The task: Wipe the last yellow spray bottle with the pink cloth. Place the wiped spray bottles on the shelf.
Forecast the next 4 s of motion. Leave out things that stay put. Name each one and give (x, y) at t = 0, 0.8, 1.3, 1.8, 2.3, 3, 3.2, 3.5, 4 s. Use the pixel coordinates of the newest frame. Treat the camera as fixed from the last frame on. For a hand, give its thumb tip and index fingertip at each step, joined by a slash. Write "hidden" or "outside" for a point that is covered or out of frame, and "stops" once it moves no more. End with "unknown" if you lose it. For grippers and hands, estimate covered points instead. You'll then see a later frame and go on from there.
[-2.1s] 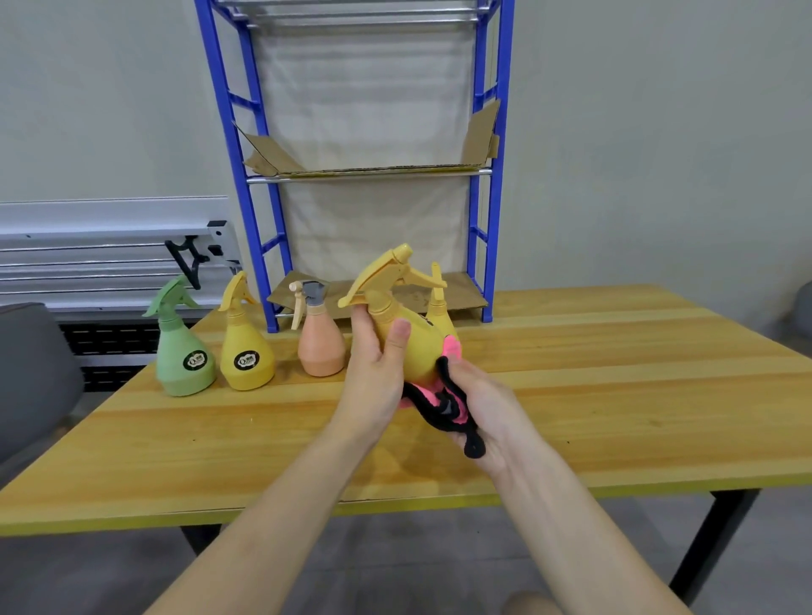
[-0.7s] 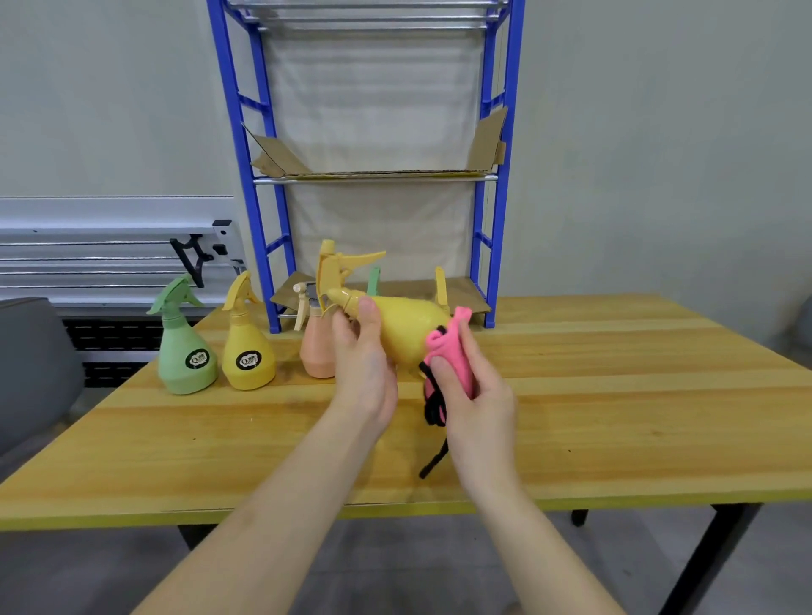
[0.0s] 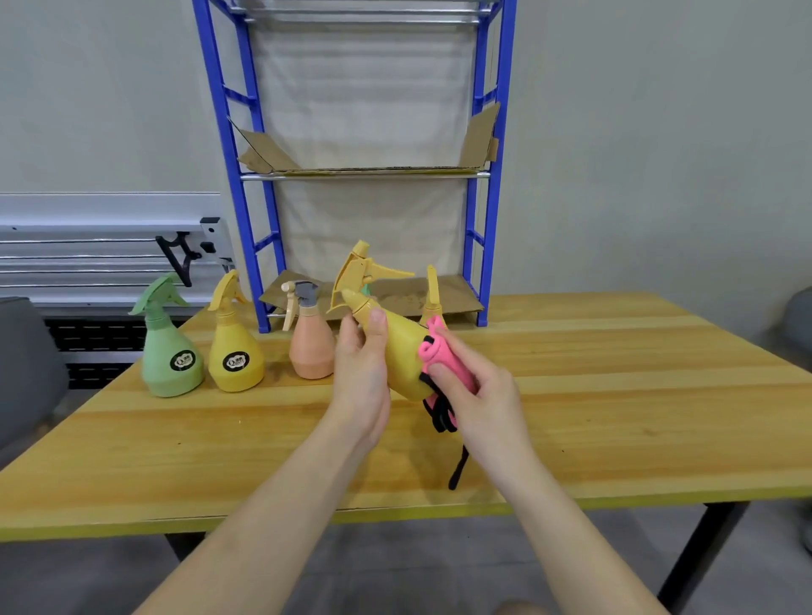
yellow spray bottle: (397, 340) (497, 334) (500, 333) (497, 339) stops
pink cloth with black trim: (441, 368) (584, 343) (573, 346) (498, 371) (368, 385) outside outside outside outside
left hand: (382, 312)/(391, 303) (516, 336)/(485, 317) (514, 333)/(482, 316) (411, 358)/(409, 338) (309, 390)/(311, 370) outside/(4, 449) outside outside/(19, 446) outside
right hand: (433, 362)/(436, 320) (568, 344)/(560, 320) (559, 348)/(558, 325) (485, 366)/(481, 347) (378, 375)/(370, 364) (51, 441)/(54, 428) (75, 450)/(73, 445) (71, 473)/(80, 451) (79, 441)/(89, 436)

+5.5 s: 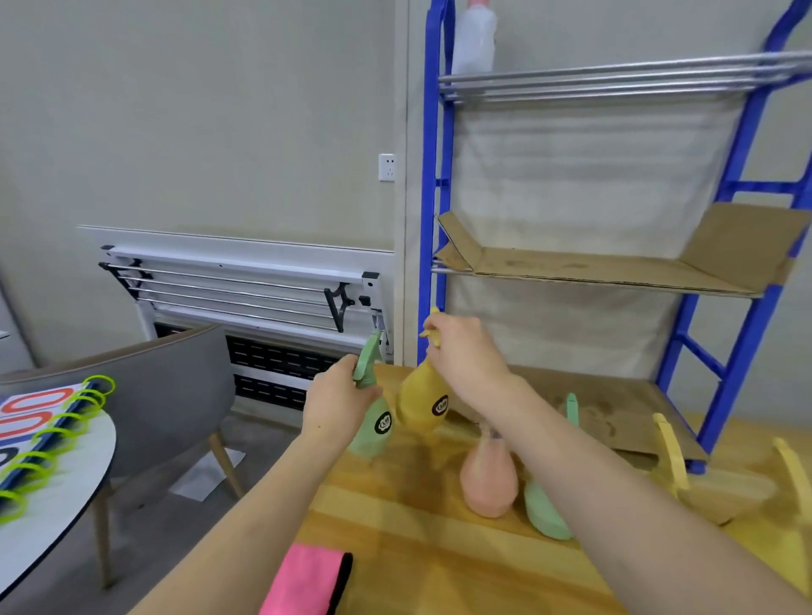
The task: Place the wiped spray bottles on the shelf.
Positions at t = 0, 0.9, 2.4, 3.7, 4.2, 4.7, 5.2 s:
green spray bottle: (372, 412) (494, 365) (500, 362) stops
yellow spray bottle: (424, 387) (538, 370) (560, 364) stops
pink spray bottle with gray nozzle: (488, 470) (488, 470) (495, 466) (516, 445) (549, 475) (553, 480) (556, 479)
green spray bottle: (548, 500) (548, 500) (562, 480) (593, 377) stops
yellow spray bottle: (669, 467) (669, 467) (669, 467) (669, 467) (669, 467) (669, 467) (644, 508)
left hand: (374, 388)/(362, 387) (503, 348)/(491, 339) (498, 426)/(509, 410) (517, 397)/(533, 392) (548, 416)/(572, 424) (547, 426)/(579, 422) (562, 481)/(540, 437)
right hand: (442, 344)/(427, 330) (552, 339)/(537, 327) (563, 425)/(566, 387) (594, 335)/(613, 340) (651, 355)/(651, 359) (638, 452)/(677, 423) (635, 487)/(657, 486)

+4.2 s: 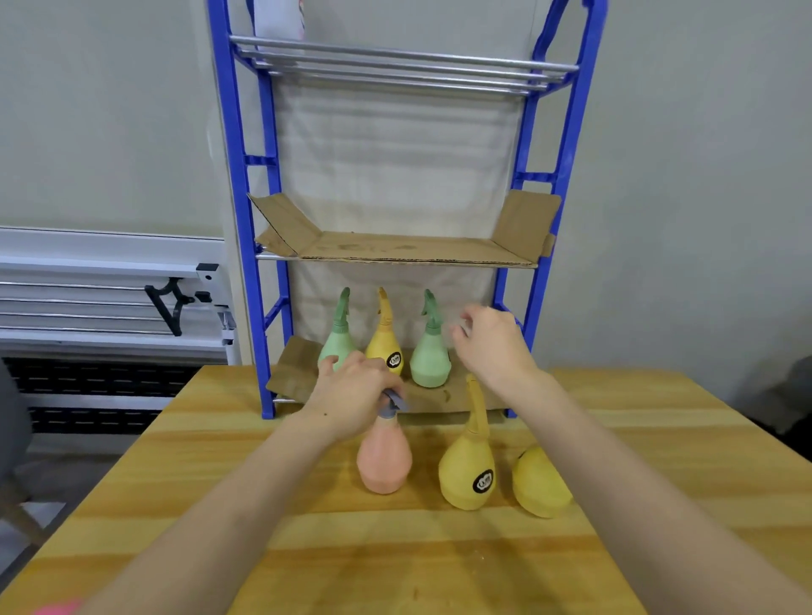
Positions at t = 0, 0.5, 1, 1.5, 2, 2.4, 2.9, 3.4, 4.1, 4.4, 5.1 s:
yellow spray bottle: (539, 476) (539, 476) (539, 476) (539, 476) (539, 476) (539, 476) (539, 476) (559, 465) (519, 350) (486, 220) (465, 207)
pink spray bottle with gray nozzle: (384, 449) (388, 453) (392, 451) (377, 313) (349, 201) (341, 206) stops
yellow spray bottle: (468, 459) (468, 459) (463, 458) (440, 323) (403, 207) (396, 211) (402, 206) stops
left hand: (381, 393)/(403, 397) (381, 403)/(409, 394) (399, 451)/(380, 414) (391, 306)/(370, 272) (356, 180)/(342, 170) (346, 191)/(324, 180) (385, 224)/(386, 219) (506, 427)/(505, 430) (433, 331)/(441, 331) (398, 226)/(406, 222) (424, 228)/(382, 199)
right hand: (461, 324)/(462, 327) (451, 411)/(484, 380) (456, 442)/(473, 437) (438, 293)/(442, 284) (400, 175)/(405, 188) (395, 188)/(399, 200) (472, 225)/(460, 224) (553, 409)/(558, 384) (512, 332)/(518, 324) (473, 185)/(479, 190) (443, 199)/(467, 196)

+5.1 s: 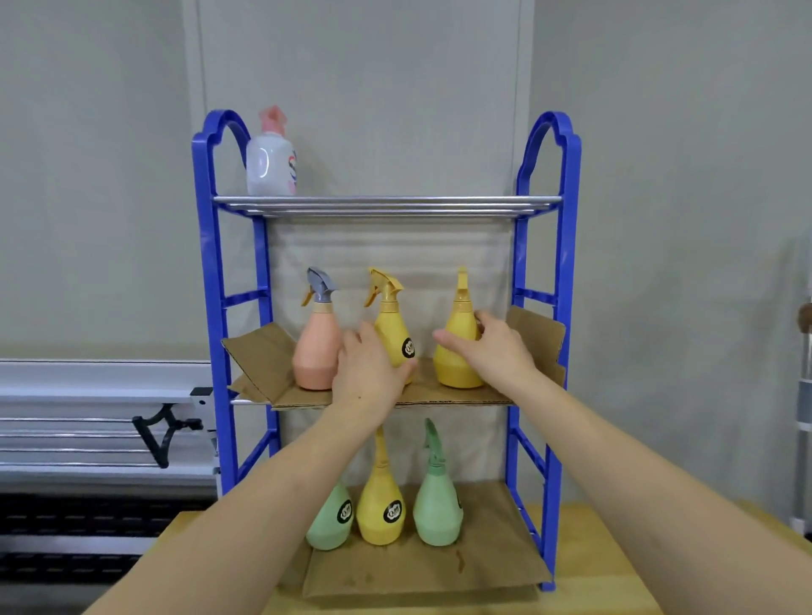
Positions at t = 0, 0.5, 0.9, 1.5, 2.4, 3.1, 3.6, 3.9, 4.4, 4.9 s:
pink spray bottle with gray nozzle: (318, 341) (318, 341) (318, 341) (318, 341) (321, 329) (341, 338) (351, 337) (357, 337) stops
yellow spray bottle: (392, 332) (402, 339) (410, 339) stops
left hand: (417, 361)/(370, 331) (418, 359)/(384, 336) (420, 361)/(395, 333) (419, 360)/(390, 327) (359, 332)/(340, 313) (344, 361)/(317, 320) (364, 361)/(332, 327) (365, 359)/(337, 329) (358, 359)/(330, 322) (369, 368)/(337, 326)
right hand: (434, 331)/(463, 321) (440, 352)/(473, 333) (446, 350)/(474, 332) stops

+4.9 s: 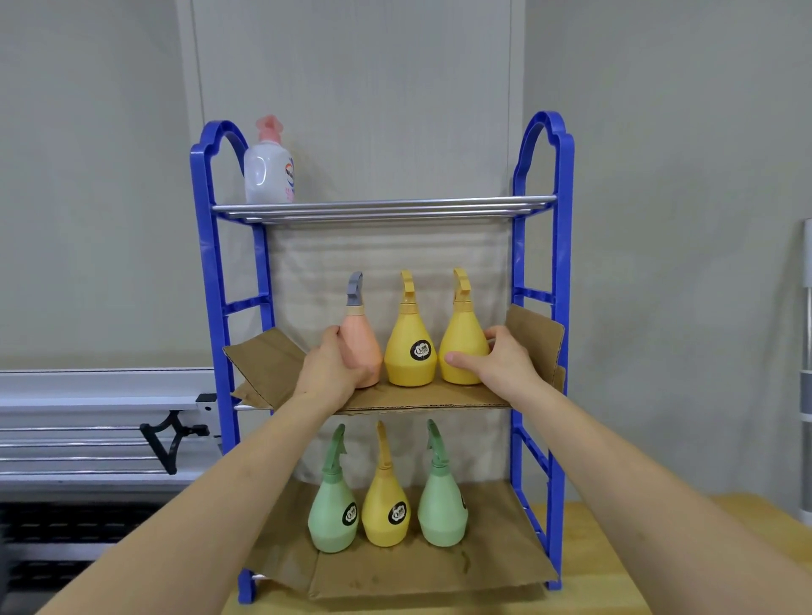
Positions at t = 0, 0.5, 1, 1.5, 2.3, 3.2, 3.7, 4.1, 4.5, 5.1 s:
left hand: (370, 370)/(337, 330) (370, 371)/(335, 331) (365, 356)/(337, 329) (390, 464)/(389, 456) (404, 524)/(374, 476) (409, 522)/(380, 482) (407, 522)/(375, 480) (406, 520)/(376, 478) (371, 501)/(362, 494) (347, 530)/(317, 483)
right hand: (445, 354)/(479, 332) (444, 354)/(480, 330) (461, 341)/(487, 321) (466, 444)/(468, 430) (431, 514)/(452, 486) (436, 513)/(457, 478) stops

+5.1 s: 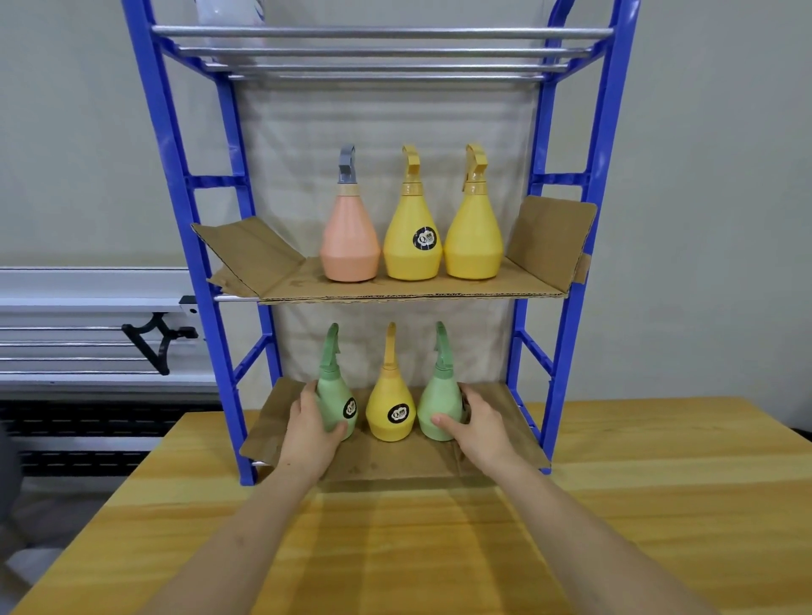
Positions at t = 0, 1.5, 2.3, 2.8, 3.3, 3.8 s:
left hand: (344, 423)/(313, 381) (351, 426)/(316, 383) (339, 404)/(313, 382) (402, 407)/(378, 372) (400, 413)/(374, 383) (398, 406)/(369, 381)

